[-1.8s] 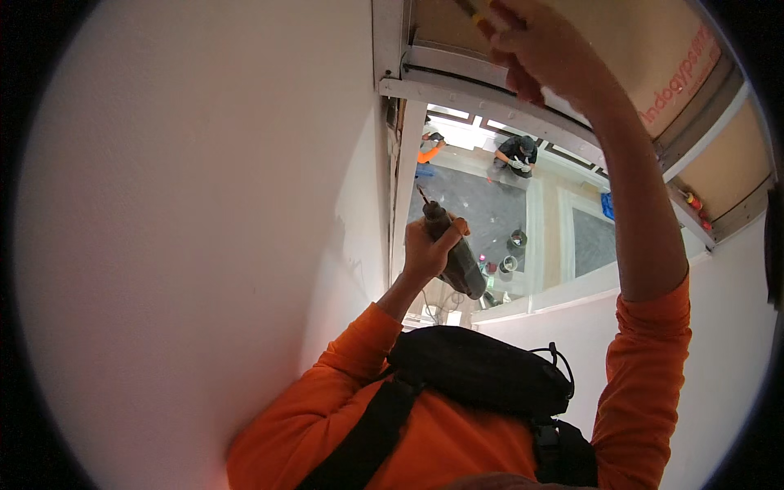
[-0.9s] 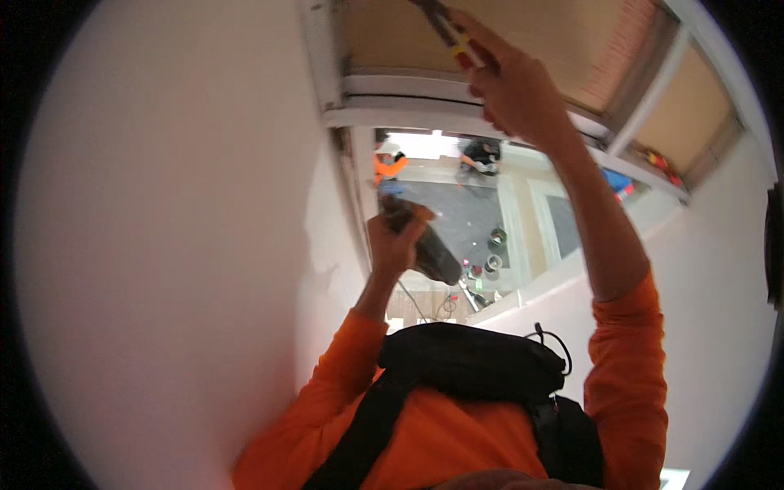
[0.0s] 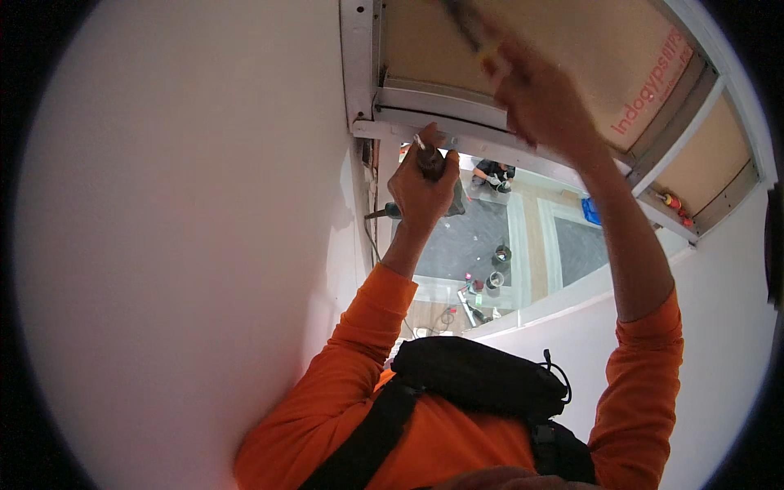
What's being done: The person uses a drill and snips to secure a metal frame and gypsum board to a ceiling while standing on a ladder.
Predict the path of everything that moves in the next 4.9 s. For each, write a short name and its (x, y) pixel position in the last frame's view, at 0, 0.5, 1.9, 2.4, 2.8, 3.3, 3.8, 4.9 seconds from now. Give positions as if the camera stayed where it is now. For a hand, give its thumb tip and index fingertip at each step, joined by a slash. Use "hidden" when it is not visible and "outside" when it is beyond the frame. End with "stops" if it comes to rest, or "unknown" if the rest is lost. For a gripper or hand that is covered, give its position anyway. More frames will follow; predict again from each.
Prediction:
corded electric drill: (443, 184) (428, 187) (413, 177) (416, 180) (417, 179) (394, 181) (425, 186) (440, 170)
red and yellow handled snips: (488, 51) (493, 39) (451, 120) (448, 121) (443, 115) (424, 123) (609, 186) (629, 201)
left hand: (453, 157)/(433, 129) (430, 153)/(417, 145) (410, 134)/(394, 138) (414, 135)/(398, 138) (414, 136)/(397, 142) (386, 139)/(377, 152) (434, 124)/(415, 133) (467, 111)/(436, 113)
right hand: (497, 88)/(484, 54) (489, 47)/(483, 6) (462, 116)/(442, 77) (459, 130)/(436, 91) (450, 126)/(436, 86) (424, 144)/(421, 94) (606, 199)/(617, 172) (627, 214)/(637, 176)

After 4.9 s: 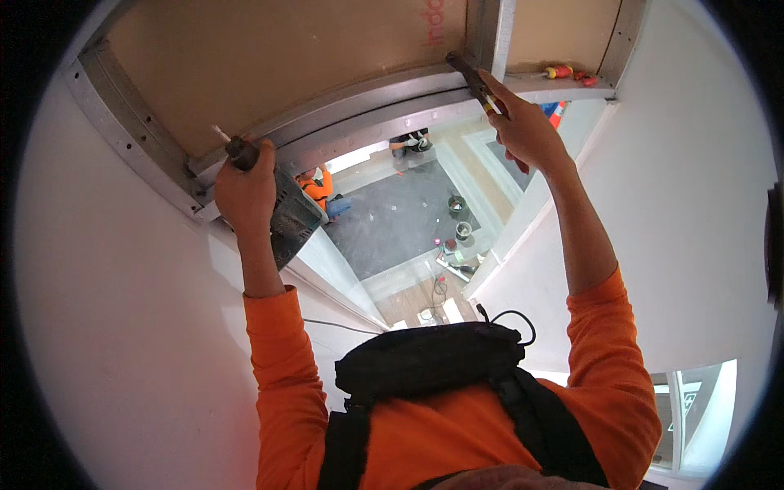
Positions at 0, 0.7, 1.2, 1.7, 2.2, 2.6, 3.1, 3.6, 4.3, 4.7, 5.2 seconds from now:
corded electric drill: (282, 205) (297, 199) (355, 256) (380, 260) (383, 272) (375, 272) (381, 277) (400, 301) (414, 283) (405, 253) (431, 226)
red and yellow handled snips: (490, 103) (486, 105) (529, 371) (461, 448) hidden hidden hidden hidden hidden hidden hidden
left hand: (266, 143)/(252, 158) (283, 139)/(273, 155) (336, 210)/(343, 215) (384, 211)/(384, 219) (386, 230)/(386, 237) (379, 228)/(383, 234) (389, 234)/(386, 245) (402, 258)/(399, 267) (419, 231)/(420, 228) (385, 195)/(389, 203) (303, 137)/(322, 138)
right hand: (496, 117)/(484, 72) (489, 118)/(484, 79) (527, 384)/(534, 374) (460, 462)/(465, 461) (449, 447)/(452, 448) (458, 418)/(459, 418) (460, 416)/(458, 416) (508, 390)/(503, 388) (425, 242)/(431, 232) (436, 295)/(433, 222) (453, 273)/(459, 212)

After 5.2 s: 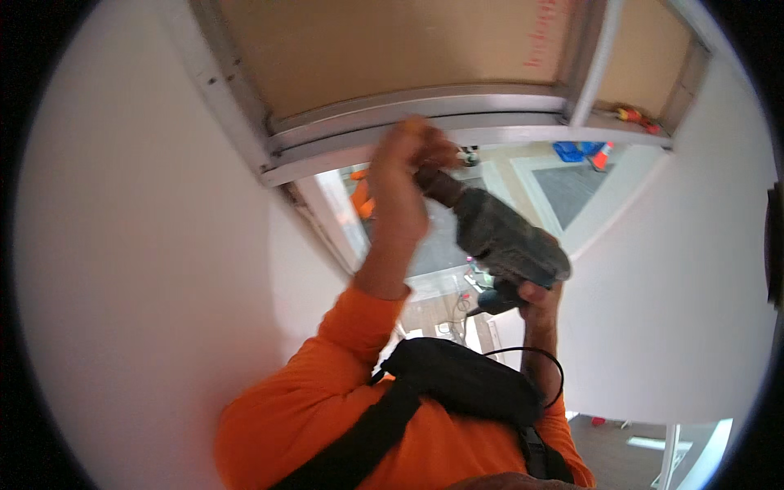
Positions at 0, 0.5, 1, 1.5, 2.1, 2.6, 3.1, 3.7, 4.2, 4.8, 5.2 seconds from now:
corded electric drill: (505, 239) (509, 243) (510, 243) (515, 213) (500, 112) (400, 84) (388, 82) (391, 84) (391, 83) (393, 87) (387, 80)
short metal framing channel: (416, 103) (416, 103) (416, 103) (416, 103) (421, 105) (356, 120) (345, 122) (345, 121) (346, 122) (347, 124) (344, 115)
small dark screw: hidden hidden (407, 150) (405, 116) (362, 73) (277, 117) (277, 118) (276, 122) stops
left hand: (409, 123)/(426, 130) (385, 139)/(405, 146) (387, 141)/(407, 147) (398, 133)/(415, 136) (416, 143)/(419, 98) (409, 146)/(411, 117) (417, 144)/(420, 125) (419, 139)/(421, 124) (418, 139)/(420, 124) (422, 140)/(423, 123) (431, 158)/(422, 131)
right hand: (521, 287)/(530, 232) (519, 287)/(529, 234) (521, 292)/(528, 236) (536, 260)/(532, 212) (545, 137)/(520, 119) (432, 84)/(422, 81) (415, 77)/(411, 76) (417, 79)/(412, 80) (418, 81)/(412, 82) (418, 78)/(417, 76) (409, 75)/(411, 74)

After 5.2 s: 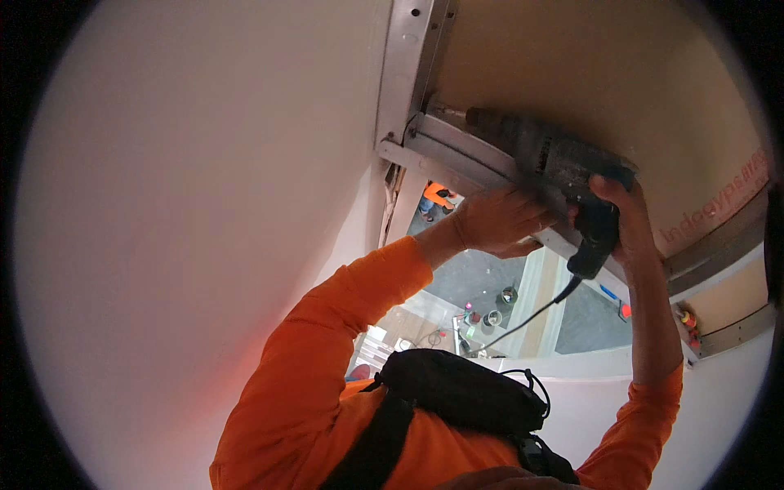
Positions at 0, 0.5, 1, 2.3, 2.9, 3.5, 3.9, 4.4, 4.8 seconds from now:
corded electric drill: (566, 159) (561, 164) (565, 171) (570, 164) (566, 158) (566, 156) (567, 155) (564, 153) (558, 141)
short metal framing channel: (496, 145) (497, 155) (499, 159) (511, 166) (510, 167) (509, 168) (510, 165) (515, 168) (543, 183)
left hand: (535, 244)/(548, 218) (454, 154)/(474, 148) (453, 151)/(474, 142) (445, 166)/(456, 153) (446, 166)/(456, 155) (445, 172)/(466, 162) (447, 169)/(466, 163) (448, 171)/(465, 157) (443, 148)/(469, 153)
right hand: (594, 181)/(584, 167) (589, 191)/(584, 176) (593, 190)/(589, 174) (599, 174)/(593, 163) (592, 179)/(584, 164) (591, 173)/(586, 158) (591, 174)/(598, 150) (592, 170)/(591, 151) (578, 151)/(572, 143)

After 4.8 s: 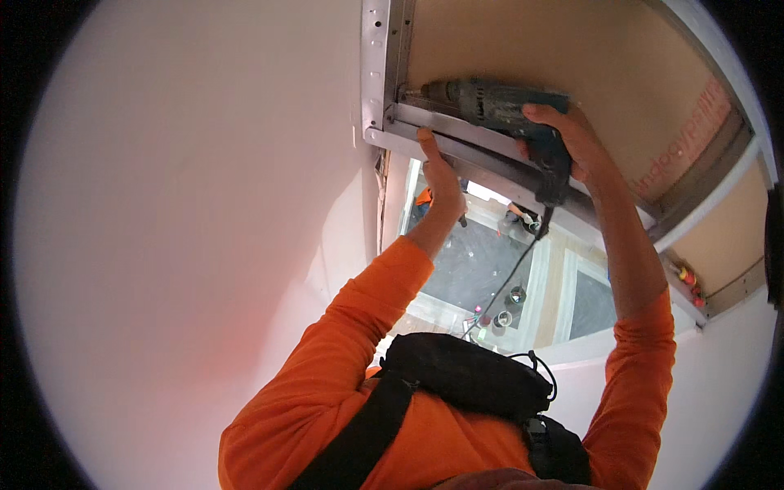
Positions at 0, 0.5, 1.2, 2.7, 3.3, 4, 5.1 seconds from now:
corded electric drill: (511, 108) (641, 253) (619, 426) (517, 370) (468, 314) (464, 328) (464, 379)
short metal framing channel: (508, 147) (522, 148) (534, 159) (556, 156) stops
left hand: (422, 135)/(448, 140) (581, 215)/(589, 164) (577, 206)/(609, 184) (554, 346)/(544, 374) (497, 281)/(495, 322) (495, 297)/(487, 335) (490, 371)/(477, 389)
right hand: (526, 110)/(527, 109) (633, 300)/(648, 273) (598, 460)/(609, 432) (460, 442)/(479, 437) (377, 454)/(378, 452) (383, 463)/(380, 464) (464, 465)/(465, 462)

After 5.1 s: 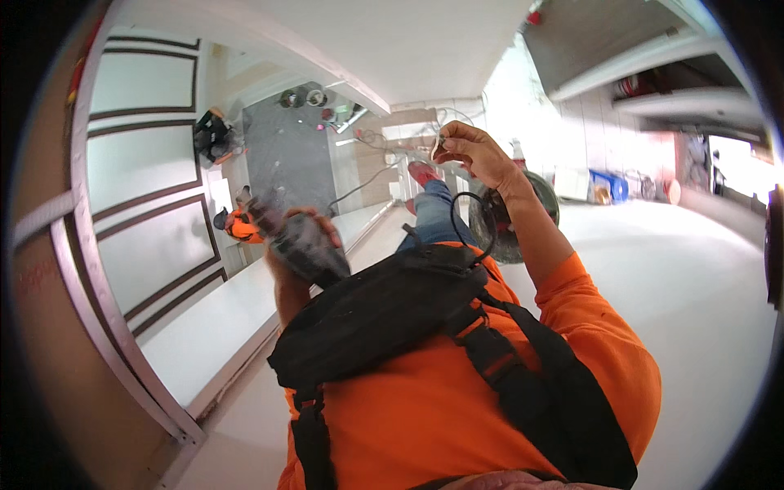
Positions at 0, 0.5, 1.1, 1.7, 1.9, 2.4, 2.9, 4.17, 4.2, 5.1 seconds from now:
corded electric drill: (304, 247) (350, 211) (267, 155) (237, 173) (238, 178) (225, 202) (186, 215) (95, 384) (95, 383) (78, 337)
short metal framing channel: (98, 337) (98, 337) (98, 337) (98, 337) (98, 337) (98, 337) (98, 337) (88, 302) (89, 303) (97, 311)
small dark screw: hidden hidden hidden hidden (95, 232) (84, 246) (52, 246) hidden hidden (43, 254)
left hand: (276, 225)/(313, 213) (331, 167)/(365, 174) (176, 184)/(190, 154) (81, 251)/(93, 221) (81, 245)/(91, 215) (84, 260)/(88, 231) (57, 263)/(61, 223) (118, 417)/(109, 385) (116, 417)/(108, 383) (77, 358)/(83, 340)
right hand: (444, 143)/(440, 143) (362, 160)/(353, 149) (293, 219)/(275, 177) (285, 224)/(251, 171) (287, 228)/(249, 167) (272, 236)/(228, 180) (239, 266)/(189, 189) (89, 283)/(76, 275) (89, 284)/(78, 275) (88, 263)/(79, 265)

